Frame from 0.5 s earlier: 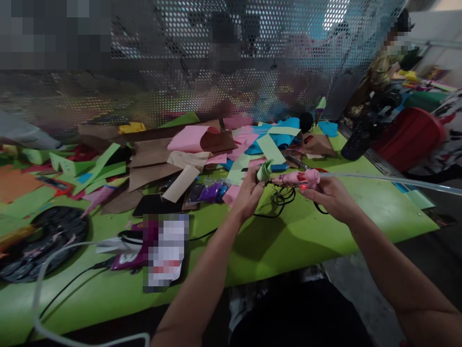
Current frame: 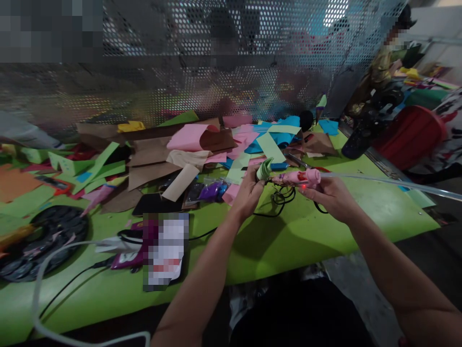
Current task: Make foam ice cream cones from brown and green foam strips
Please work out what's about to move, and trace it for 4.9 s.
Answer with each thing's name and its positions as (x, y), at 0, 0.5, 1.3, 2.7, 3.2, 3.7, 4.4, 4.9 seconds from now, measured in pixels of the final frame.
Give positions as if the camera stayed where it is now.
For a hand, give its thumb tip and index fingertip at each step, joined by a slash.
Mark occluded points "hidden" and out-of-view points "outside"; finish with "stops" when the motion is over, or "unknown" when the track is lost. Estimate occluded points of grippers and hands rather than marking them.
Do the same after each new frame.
pink hot glue gun: (301, 178) (304, 178) hidden (343, 183) stops
green and brown foam ice cream cone: (263, 172) (261, 171) (259, 171) (269, 177) stops
left hand: (263, 182)/(265, 170) (262, 181)/(264, 169) (260, 181)/(262, 175) (267, 188)/(269, 180) stops

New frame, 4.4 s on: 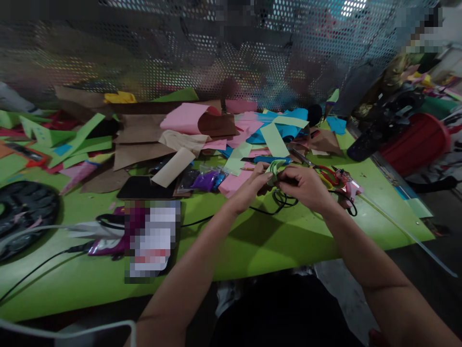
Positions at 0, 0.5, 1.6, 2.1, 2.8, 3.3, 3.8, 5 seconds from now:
left hand: (272, 174)/(272, 173) (272, 173)/(272, 173) (278, 180)/(274, 174) (274, 186)/(275, 174) (272, 186)/(276, 175) (274, 186)/(275, 175) (271, 196)/(271, 177) (280, 182)/(275, 179)
right hand: (278, 183)/(281, 189) (278, 184)/(282, 190) (276, 186)/(282, 191) (275, 186)/(282, 192) (278, 185)/(283, 191) (279, 185)/(282, 192) (280, 181)/(279, 184) (286, 177)/(283, 177)

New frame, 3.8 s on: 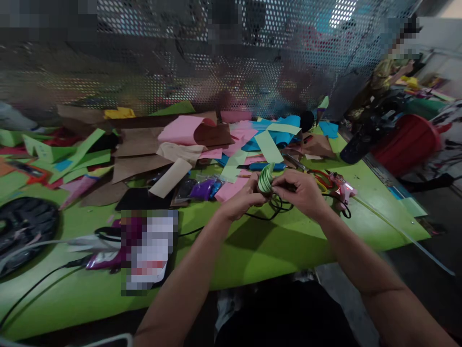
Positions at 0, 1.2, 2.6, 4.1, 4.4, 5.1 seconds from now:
green and brown foam ice cream cone: (265, 181) (270, 175) (266, 172) (271, 186) (262, 175) (250, 164)
left hand: (265, 202)/(265, 183) (273, 188)/(270, 185) (271, 186)/(267, 183) (264, 189)/(272, 183) (261, 187)/(258, 175) (263, 177)/(255, 179)
right hand: (274, 187)/(272, 191) (280, 183)/(277, 184) (291, 173)/(287, 174) (304, 174)/(298, 172) (307, 184)/(304, 188) (295, 182)/(288, 182)

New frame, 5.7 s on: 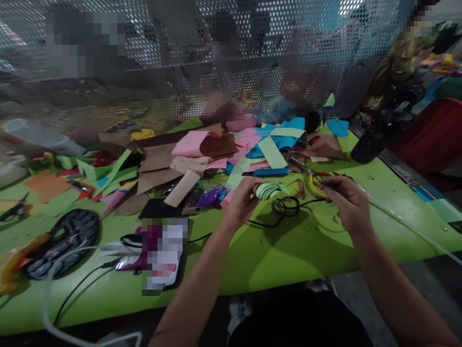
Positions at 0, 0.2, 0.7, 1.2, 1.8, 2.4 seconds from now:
green and brown foam ice cream cone: (267, 191) (273, 197) (284, 204) stops

